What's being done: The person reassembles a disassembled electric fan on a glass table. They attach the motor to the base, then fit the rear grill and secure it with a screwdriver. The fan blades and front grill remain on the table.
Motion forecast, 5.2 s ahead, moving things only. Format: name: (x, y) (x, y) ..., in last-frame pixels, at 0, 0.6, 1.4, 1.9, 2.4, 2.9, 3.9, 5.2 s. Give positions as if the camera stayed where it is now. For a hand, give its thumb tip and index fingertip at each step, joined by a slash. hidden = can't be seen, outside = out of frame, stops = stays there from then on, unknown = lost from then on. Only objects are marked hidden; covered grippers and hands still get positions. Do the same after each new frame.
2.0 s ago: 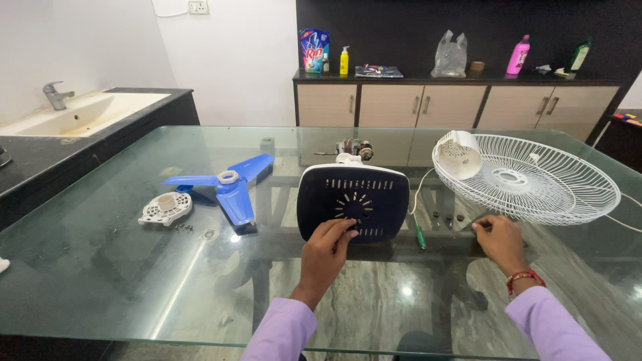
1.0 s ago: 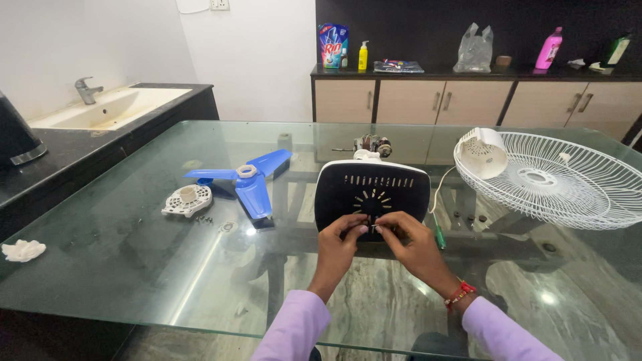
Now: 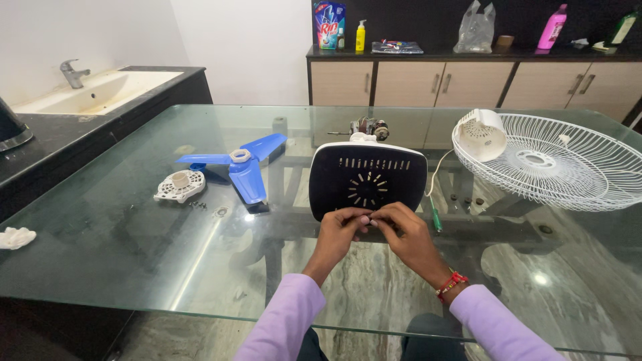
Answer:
green-handled screwdriver: (435, 217) (435, 217) (435, 217) (435, 217) (434, 213) (442, 211) (467, 191) (386, 200)
small metal screw: (370, 217) (367, 216) (361, 208) (361, 208) (364, 208) (364, 209) (362, 207) (361, 204)
left hand: (367, 217)/(372, 212) (364, 216)/(370, 211) (358, 210)/(360, 204) (362, 213)/(360, 205) (365, 214)/(362, 205) (365, 213)/(361, 204) (363, 213)/(359, 196) (358, 210)/(357, 189)
right hand: (376, 222)/(374, 216) (375, 224)/(373, 216) (380, 222)/(374, 209) (464, 184)/(463, 179) (424, 215)/(438, 211) (437, 212)/(442, 207) (449, 199)/(449, 189) (366, 207)/(368, 208)

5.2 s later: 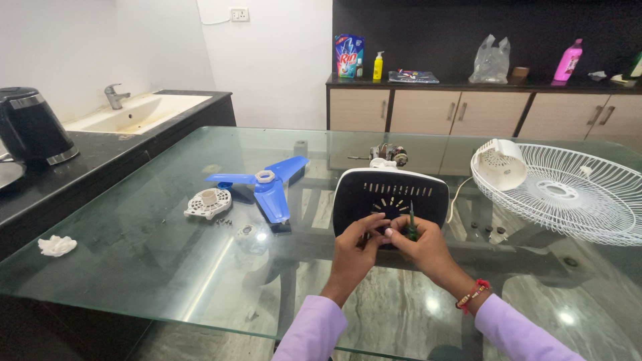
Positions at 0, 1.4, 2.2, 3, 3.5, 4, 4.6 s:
green-handled screwdriver: (411, 227) (357, 204) (357, 198) (368, 182) (374, 178) (391, 197) (383, 213)
small metal screw: (385, 230) hidden hidden hidden hidden (355, 183) hidden
left hand: (383, 236)/(382, 215) (344, 198)/(338, 180) (343, 198)/(337, 180) (348, 203)/(339, 174) (350, 202)/(347, 179) (354, 205)/(352, 184) (355, 208)/(352, 185)
right hand: (390, 233)/(391, 234) (348, 198)/(355, 186) (349, 194)/(355, 184) (352, 184)/(365, 194) (358, 183)/(363, 198) (389, 204)/(388, 195) (377, 217)/(381, 205)

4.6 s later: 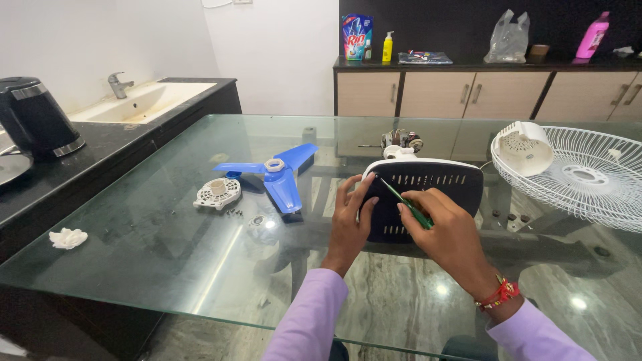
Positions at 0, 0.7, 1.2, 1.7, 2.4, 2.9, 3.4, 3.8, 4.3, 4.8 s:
green-handled screwdriver: (409, 206) (404, 199) (390, 192) (383, 184) (399, 205) (403, 188) (386, 181) (390, 184) (387, 184) (383, 185)
right hand: (401, 209)/(406, 196) (397, 202)/(403, 193) (388, 205)/(397, 195) (395, 201)/(399, 191) (396, 185)/(393, 199) (396, 192)/(404, 189) (405, 197)/(401, 189) (409, 200)/(400, 187) (406, 202)/(398, 185) (386, 188)/(397, 202)

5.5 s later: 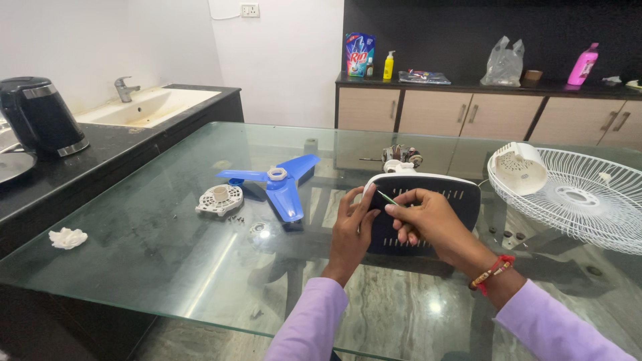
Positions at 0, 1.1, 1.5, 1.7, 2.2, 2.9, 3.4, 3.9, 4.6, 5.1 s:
right hand: (392, 206)/(394, 206) (392, 210)/(400, 208) (392, 221)/(393, 200) (387, 226)/(395, 218) (388, 201)/(388, 225) (395, 213)/(402, 204) (393, 208)/(399, 201) (392, 208)/(398, 201) (382, 205)/(396, 218) (387, 203)/(383, 220)

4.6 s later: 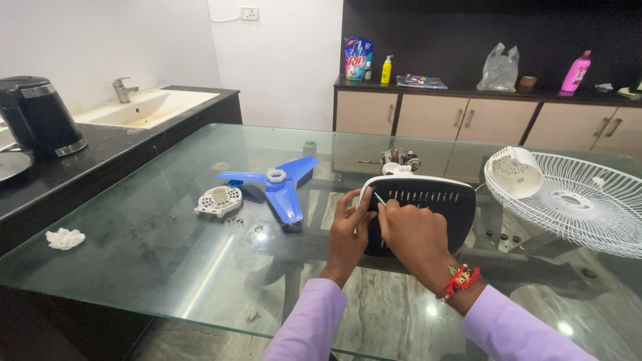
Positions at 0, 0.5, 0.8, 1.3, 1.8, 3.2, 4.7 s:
green-handled screwdriver: (383, 203) (383, 202) (394, 204) (398, 205) (394, 202) (384, 199) (393, 198)
right hand: (381, 207)/(395, 220) (385, 205)/(382, 222) (400, 203)/(399, 211) (393, 211)/(400, 204) (391, 211)/(398, 202) (386, 203)/(398, 219) (397, 209)/(401, 200)

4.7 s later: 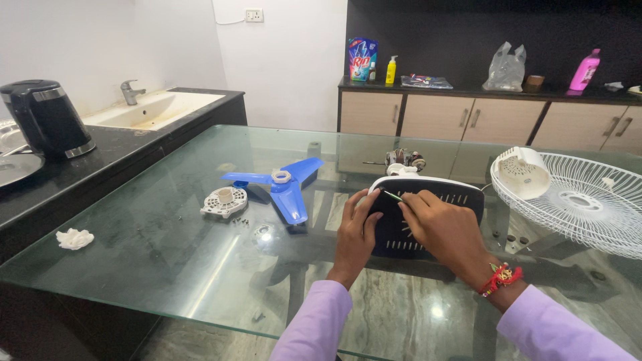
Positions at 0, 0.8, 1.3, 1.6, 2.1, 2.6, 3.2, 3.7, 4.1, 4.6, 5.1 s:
green-handled screwdriver: (398, 199) (389, 199) (392, 205) (397, 206) (395, 202) (393, 200) (392, 202) (398, 214) (402, 202) (403, 204) (392, 199)
right hand: (402, 209)/(406, 200) (400, 217)/(405, 213) (392, 212)/(401, 221) (396, 214)/(402, 211) (396, 214)/(403, 209) (393, 212)/(403, 208) (393, 203)/(393, 210) (399, 205)/(389, 214) (407, 203)/(403, 211) (398, 208)/(404, 202) (401, 216)/(408, 210)

